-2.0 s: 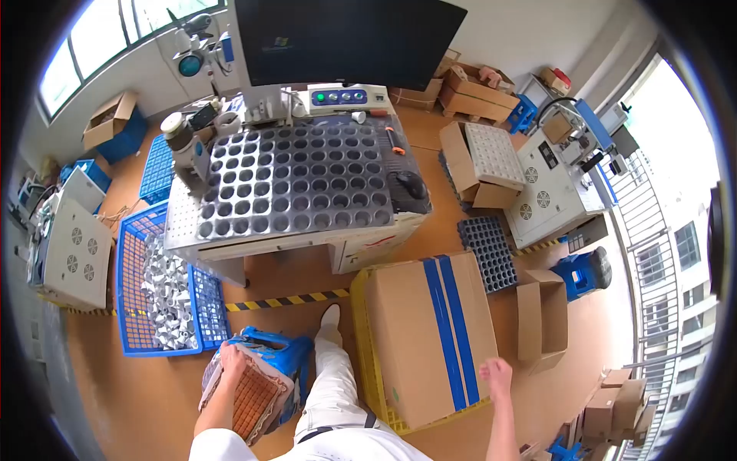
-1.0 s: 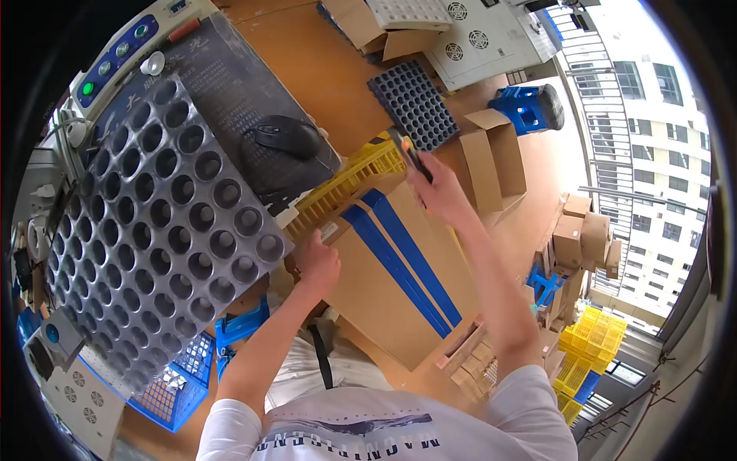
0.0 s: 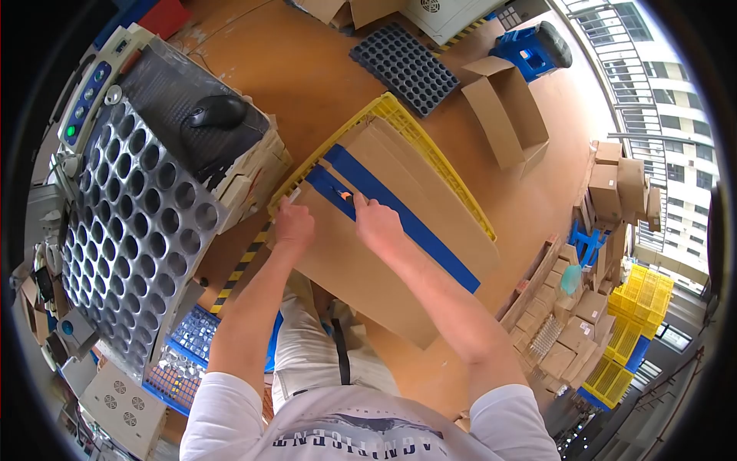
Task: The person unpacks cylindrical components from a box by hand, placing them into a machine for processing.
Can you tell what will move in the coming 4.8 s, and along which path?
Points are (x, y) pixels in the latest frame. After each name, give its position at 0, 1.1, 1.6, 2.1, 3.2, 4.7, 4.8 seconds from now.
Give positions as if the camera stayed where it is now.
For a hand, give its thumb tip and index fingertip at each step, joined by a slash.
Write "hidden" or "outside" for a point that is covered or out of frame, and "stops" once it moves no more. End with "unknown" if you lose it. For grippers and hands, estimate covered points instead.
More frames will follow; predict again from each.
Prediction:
orange and black utility knife: (349, 201) (524, 327) (513, 330) (515, 333) (506, 335) (418, 248) (377, 214)
large cardboard box with blue tape: (386, 230) (386, 230) (386, 230) (386, 230) (399, 250) (379, 252) (379, 247)
left hand: (303, 219)/(301, 220) (488, 284)/(486, 280) (480, 286)/(480, 282) (482, 291)/(480, 288) (481, 288)/(480, 286) (339, 267)/(338, 261) (340, 218)/(337, 216)
right hand: (366, 219)/(363, 198) (492, 306)/(487, 303) (487, 311)/(482, 312) (488, 313)/(483, 313) (481, 324)/(476, 323) (403, 249)/(401, 252) (371, 215)/(373, 223)

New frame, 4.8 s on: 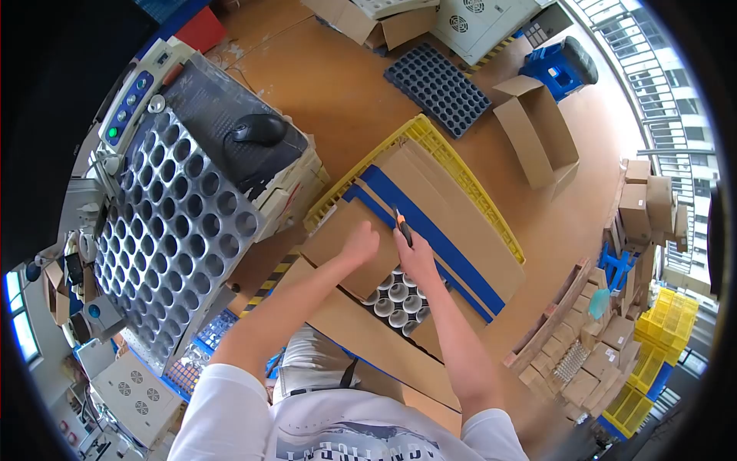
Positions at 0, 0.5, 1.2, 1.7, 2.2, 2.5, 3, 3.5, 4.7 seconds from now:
orange and black utility knife: (405, 232) (379, 248) (459, 242) (517, 237) (453, 294) (396, 385) (423, 322) (500, 352) (494, 328)
large cardboard box with blue tape: (409, 265) (397, 251) (400, 250) (451, 232) (457, 255) (447, 283) (425, 259) (444, 280) (418, 251)
left hand: (372, 234)/(370, 233) (398, 208)/(402, 209) (397, 209)/(401, 204) (465, 187)/(461, 185) (458, 168)/(455, 168) (347, 356)/(344, 353) (359, 321)/(361, 311) (398, 302)/(395, 299) (315, 152)/(310, 153)
right hand: (401, 232)/(403, 241) (373, 260)/(383, 250) (394, 214)/(402, 204) (516, 241)/(528, 229) (469, 303)/(472, 303) (428, 407)/(429, 403) (437, 338)/(440, 329) (503, 354)/(506, 352) (486, 321)/(497, 320)

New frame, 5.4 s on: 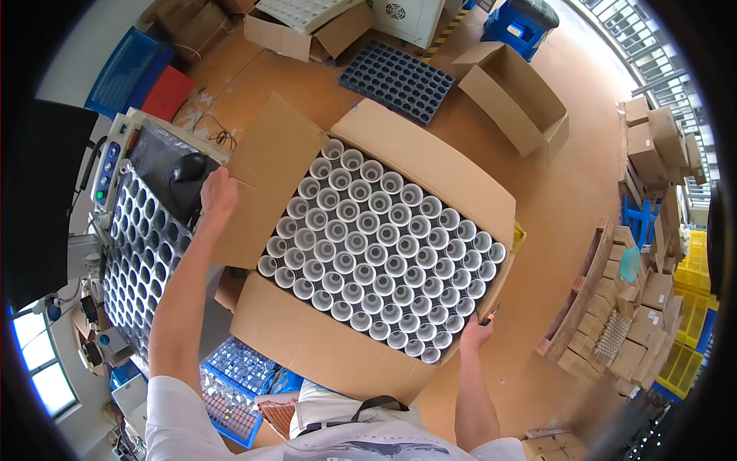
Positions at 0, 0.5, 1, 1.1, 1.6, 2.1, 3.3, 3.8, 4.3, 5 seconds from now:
orange and black utility knife: (487, 319) (449, 263) (155, 164) stops
large cardboard box with blue tape: (374, 248) (372, 256) (352, 251) (352, 246) (366, 252) (363, 256) (391, 257) (396, 260) (373, 255) (370, 248)
left hand: (226, 179)/(223, 180) (257, 210)/(258, 210) (236, 192)/(236, 191) (233, 187)/(235, 187) (227, 181)/(229, 184) (226, 179)/(226, 182) (290, 226)/(290, 228) (282, 231)/(281, 229) (251, 232)/(252, 228) (255, 316)/(255, 305)
right hand: (476, 312)/(489, 311) (427, 254)/(433, 253) (151, 140)/(157, 120) (203, 113)/(213, 99) (357, 150)/(355, 134) (347, 146)/(350, 143) (436, 164)/(440, 153) (478, 302)/(462, 295) (477, 299)/(462, 290) (414, 365)/(426, 351)

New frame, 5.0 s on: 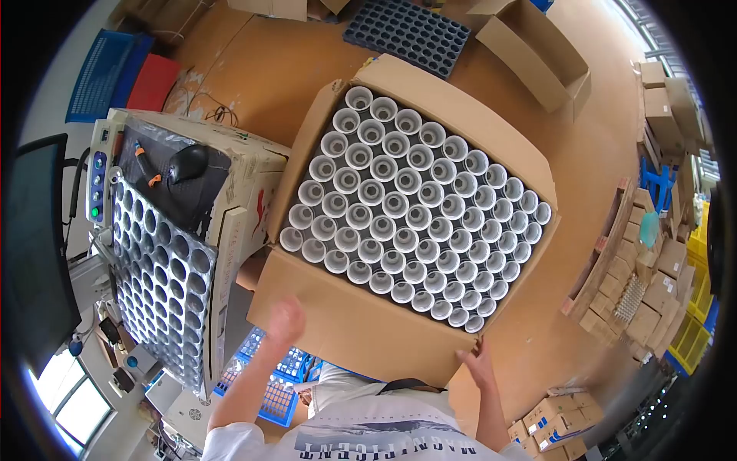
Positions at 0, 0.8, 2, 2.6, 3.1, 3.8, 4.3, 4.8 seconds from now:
tray of white cylindrical components: (407, 213) (407, 213) (407, 213) (407, 213) (407, 213) (411, 211) (422, 216) (423, 233)
left hand: (290, 315)/(289, 302) (292, 202)/(294, 193) (290, 186)/(297, 177) (301, 179)/(309, 179) (297, 172)/(310, 177) (310, 182)/(307, 182) (306, 186)/(305, 190) (284, 221)/(285, 222)
right hand: (464, 349)/(474, 332) (513, 297)/(510, 294) (513, 267)/(520, 266) (513, 275)/(519, 282) (511, 272)/(513, 271) (511, 273)/(511, 271) (523, 277)/(523, 270) (547, 296)/(544, 285)

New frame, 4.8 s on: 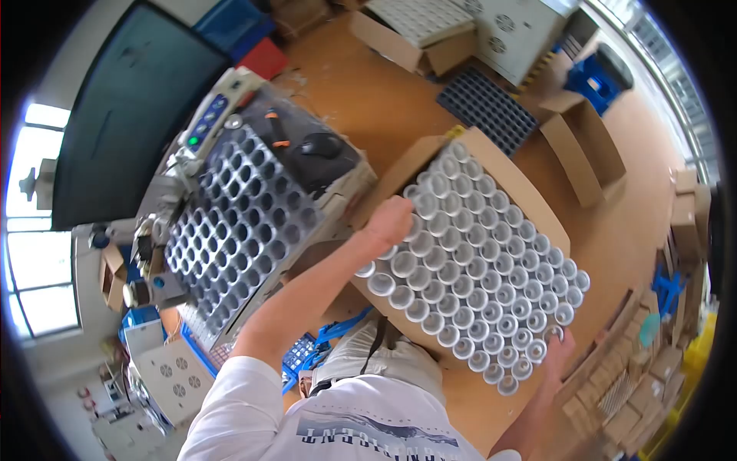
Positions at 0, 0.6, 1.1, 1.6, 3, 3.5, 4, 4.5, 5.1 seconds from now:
tray of white cylindrical components: (478, 265) (343, 242) (237, 225) (262, 229) (241, 233) stops
blue stool with brown woven cushion: (322, 352) (322, 352) (322, 352) (322, 352) (318, 369) (360, 394) (367, 391) (363, 394) (355, 373)
left hand: (404, 216)/(402, 217) (197, 312)/(204, 299) (166, 306)/(170, 307) (195, 301)/(198, 303) (237, 370)/(241, 360) (307, 405)/(311, 410) (288, 412)/(296, 409) (261, 412)/(271, 411) (272, 414)/(282, 414)
right hand: (554, 333)/(553, 325) (479, 228)/(475, 218) (228, 154)/(232, 152) (259, 162)/(268, 155) (227, 179)/(225, 156) (343, 288)/(351, 292) (300, 206)/(312, 205) (273, 283)/(285, 280) (295, 229)/(306, 223)

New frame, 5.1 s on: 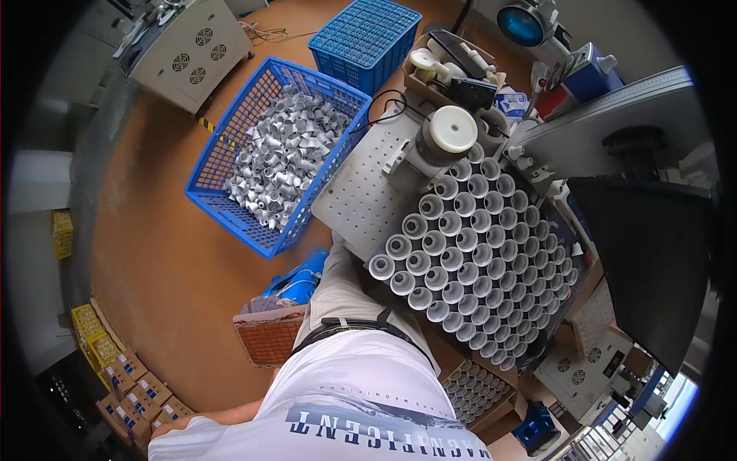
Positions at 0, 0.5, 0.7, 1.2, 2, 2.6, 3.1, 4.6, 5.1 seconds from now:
left hand: (293, 348)/(292, 350) (318, 279)/(312, 279) (369, 238)/(362, 235) (433, 281)/(427, 274) (416, 268)/(411, 262) (387, 266)/(380, 261) (289, 287)/(281, 283) (291, 237)/(297, 241) (314, 211)/(322, 214)
right hand: (501, 370)/(500, 365) (387, 419)/(377, 413) (359, 396)/(352, 390) (343, 344)/(341, 345) (358, 332)/(350, 340) (385, 325)/(378, 329) (417, 306)/(410, 304) (413, 318)/(415, 311) (475, 170)/(489, 154)

